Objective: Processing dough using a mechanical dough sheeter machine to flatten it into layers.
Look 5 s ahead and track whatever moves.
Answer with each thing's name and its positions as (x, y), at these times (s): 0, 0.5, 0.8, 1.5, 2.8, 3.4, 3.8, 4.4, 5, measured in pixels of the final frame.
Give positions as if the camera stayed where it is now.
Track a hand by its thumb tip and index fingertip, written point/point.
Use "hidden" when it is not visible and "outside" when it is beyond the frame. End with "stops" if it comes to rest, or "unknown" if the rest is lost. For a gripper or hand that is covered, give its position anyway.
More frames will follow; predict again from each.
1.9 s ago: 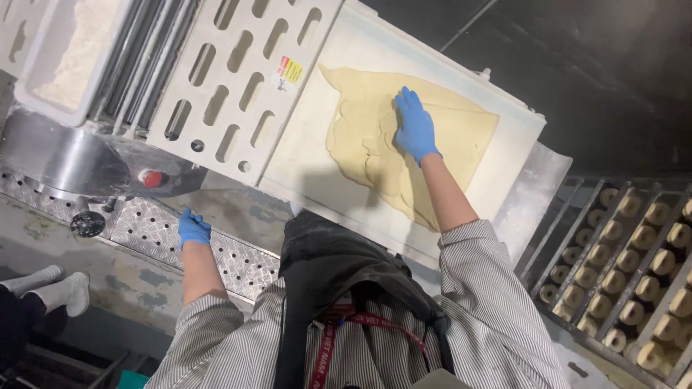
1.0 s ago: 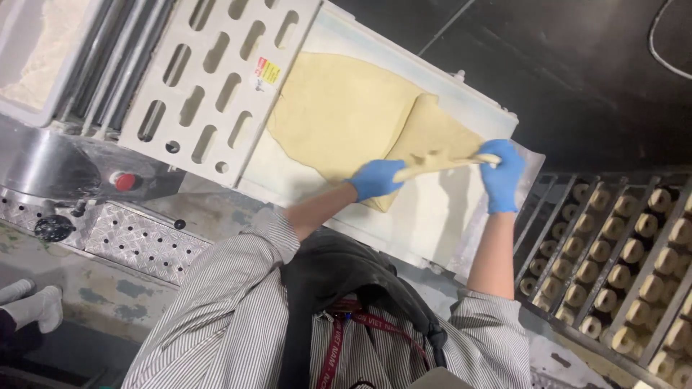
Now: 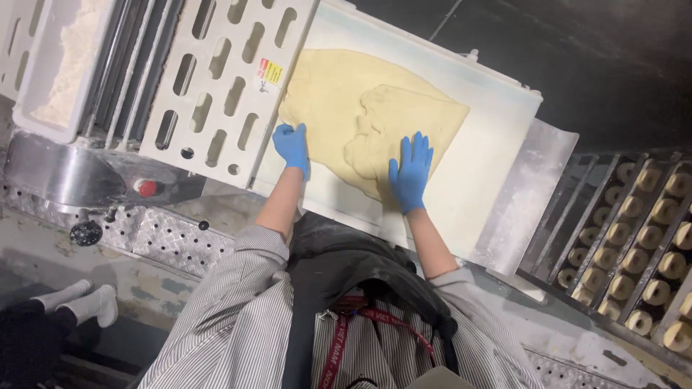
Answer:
pale yellow dough sheet: (370, 121) (399, 120) (404, 130) (403, 146) (362, 108) (390, 130) (371, 117) stops
thickness lever with large black ball knob: (85, 233) (85, 233) (85, 233) (85, 233) (85, 233) (57, 251) (25, 173) (8, 160) (8, 160)
metal direction control bar with small black knobs: (149, 207) (149, 207) (149, 207) (149, 207) (149, 207) (149, 207) (149, 207) (131, 204) (126, 206)
left hand: (302, 125)/(289, 128) (400, 159)/(398, 149) (425, 115)/(428, 112) (441, 143)/(465, 131) (323, 199)/(323, 175) (54, 225)/(54, 228) (23, 169)/(44, 162) (145, 195)/(134, 167) (148, 195)/(121, 163)
right hand: (389, 163)/(402, 140) (409, 159)/(405, 149) (394, 157)/(395, 155) (417, 181)/(424, 180) (385, 151)/(391, 131) (314, 138)/(346, 108) (301, 162)/(308, 148) (247, 182)/(257, 173) (246, 180)/(257, 169)

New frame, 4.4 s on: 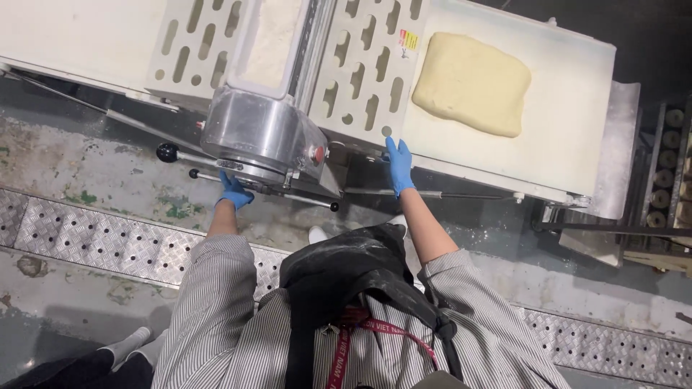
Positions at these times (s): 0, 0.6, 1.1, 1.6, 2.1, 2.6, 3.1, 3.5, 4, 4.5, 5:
thickness lever with large black ball knob: (166, 152) (166, 152) (166, 152) (166, 152) (168, 162) (151, 145) (212, 161) (216, 159) (221, 163) (265, 175) (272, 177)
metal direction control bar with small black knobs: (263, 190) (261, 191) (264, 190) (266, 194) (268, 197) (261, 189) (272, 191) (269, 190) (268, 193) (276, 196) (275, 197)
left hand: (254, 197)/(241, 174) (259, 194)/(233, 170) (260, 196)/(239, 172) (262, 200)/(248, 181) (175, 168)/(189, 163) (133, 128)/(153, 138) (210, 135)/(223, 156) (217, 133)/(229, 154) (222, 137)/(234, 157) (273, 153)/(278, 172) (294, 162)/(296, 160)
right hand: (389, 137)/(387, 136) (386, 136)/(387, 133) (388, 137)/(388, 135) (385, 146)/(389, 142) (318, 210)/(319, 202) (311, 213)/(312, 196) (316, 223)/(314, 189) (317, 223)/(316, 189) (322, 225)/(319, 191) (322, 216)/(325, 204) (324, 214)/(326, 203)

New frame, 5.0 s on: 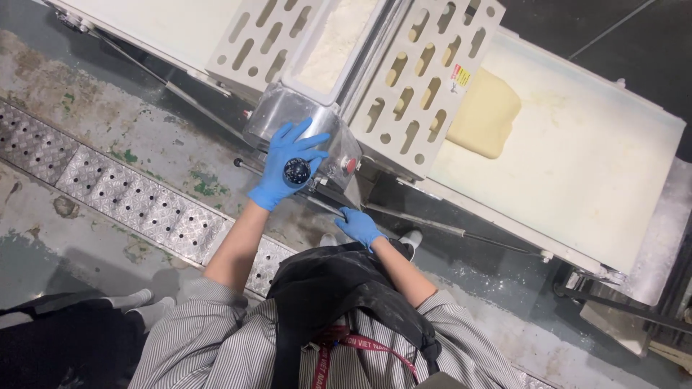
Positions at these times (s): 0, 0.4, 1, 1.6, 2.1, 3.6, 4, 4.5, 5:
thickness lever with large black ball knob: (296, 171) (298, 166) (298, 164) (298, 164) (294, 167) (307, 180) (307, 180) (308, 180) (318, 179)
metal direction control bar with small black knobs: (294, 191) (291, 187) (287, 186) (286, 184) (281, 180) (285, 182) (284, 182) (282, 181) (292, 187)
left hand: (321, 161)/(323, 160) (318, 160)/(328, 159) (320, 164)/(324, 157) (320, 165)/(324, 158) (315, 164)/(323, 162) (318, 179)/(321, 175) (317, 179)/(323, 174) (315, 180)/(321, 175) (321, 172)/(320, 173)
right hand: (336, 220)/(341, 210) (335, 221)/(340, 205) (333, 223)/(339, 201) (333, 224)/(340, 202) (332, 233)/(339, 198) (331, 235)/(335, 199) (330, 235)/(335, 200) (331, 235)/(335, 200) (331, 218)/(338, 211)

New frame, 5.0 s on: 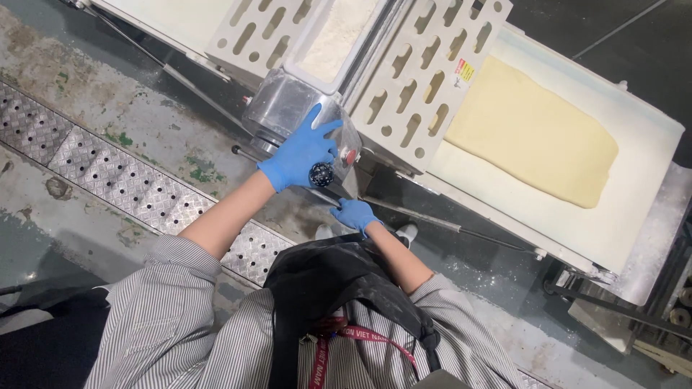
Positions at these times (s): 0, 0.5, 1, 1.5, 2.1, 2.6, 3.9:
left hand: (325, 167)/(323, 169) (335, 168)/(330, 163) (337, 172)/(334, 156) (340, 175)/(334, 158) (341, 179)/(335, 158) (338, 177)/(333, 158) (336, 165)/(329, 161)
right hand: (331, 213)/(339, 205) (337, 217)/(344, 195) (337, 216)/(343, 191) (337, 217)/(344, 191) (337, 218)/(343, 192) (337, 217)/(342, 191) (365, 212)/(365, 203)

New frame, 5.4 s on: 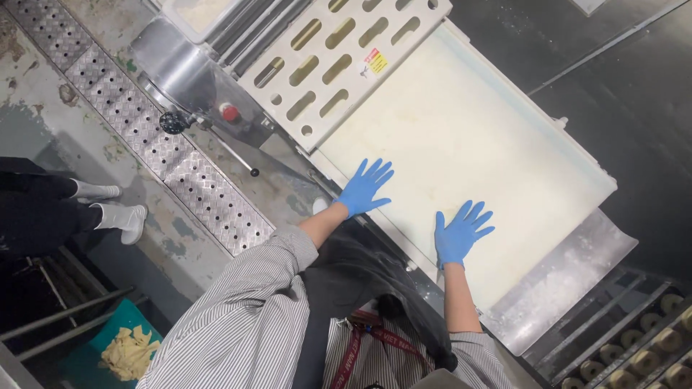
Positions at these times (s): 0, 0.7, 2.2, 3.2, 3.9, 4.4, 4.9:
pale yellow dough sheet: (308, 65) (308, 65) (424, 102) (472, 149) (489, 178) (485, 185) (481, 189)
metal direction control bar with small black knobs: (208, 128) (208, 128) (220, 101) (246, 110) stops
left hand: (389, 200)/(391, 169) (392, 175)/(384, 145) (239, 119)/(235, 121) (404, 114)/(390, 107) (541, 169)/(549, 165) (535, 192)/(554, 190) (517, 181)/(539, 186)
right hand: (438, 214)/(473, 202) (452, 200)/(486, 188) (404, 133)/(428, 114) (462, 174)/(489, 164) (477, 216)/(480, 216) (483, 226)/(484, 229) (483, 221)/(496, 224)

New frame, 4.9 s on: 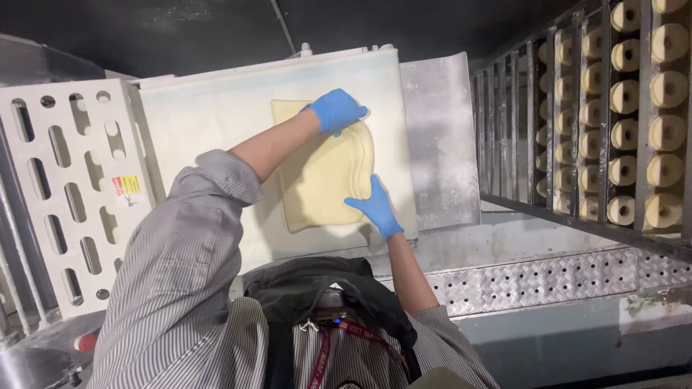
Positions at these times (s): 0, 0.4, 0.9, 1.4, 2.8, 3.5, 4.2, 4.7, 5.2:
pale yellow dough sheet: (324, 164) (259, 107) (238, 170) (275, 159) (257, 141) stops
thickness lever with large black ball knob: outside outside outside outside (19, 346) (22, 326) (32, 325) (29, 326) (75, 301)
metal direction control bar with small black knobs: (126, 329) (126, 329) (126, 329) (126, 329) (126, 329) (126, 329) (126, 329) (126, 329) (147, 310)
left hand: (336, 131)/(353, 115) (209, 69)/(210, 56) (259, 246)/(250, 229) (191, 350)/(175, 351) outside/(23, 332) (3, 318)/(25, 316) (12, 318)/(30, 316) (8, 319)/(22, 322) (159, 292)/(141, 277)
right hand: (345, 195)/(358, 180) (310, 143)/(315, 120) (296, 198)/(289, 185) (227, 168)/(231, 126) outside (287, 149)/(302, 124) (281, 130)/(305, 103) (302, 106)/(332, 91) (254, 195)/(254, 176)

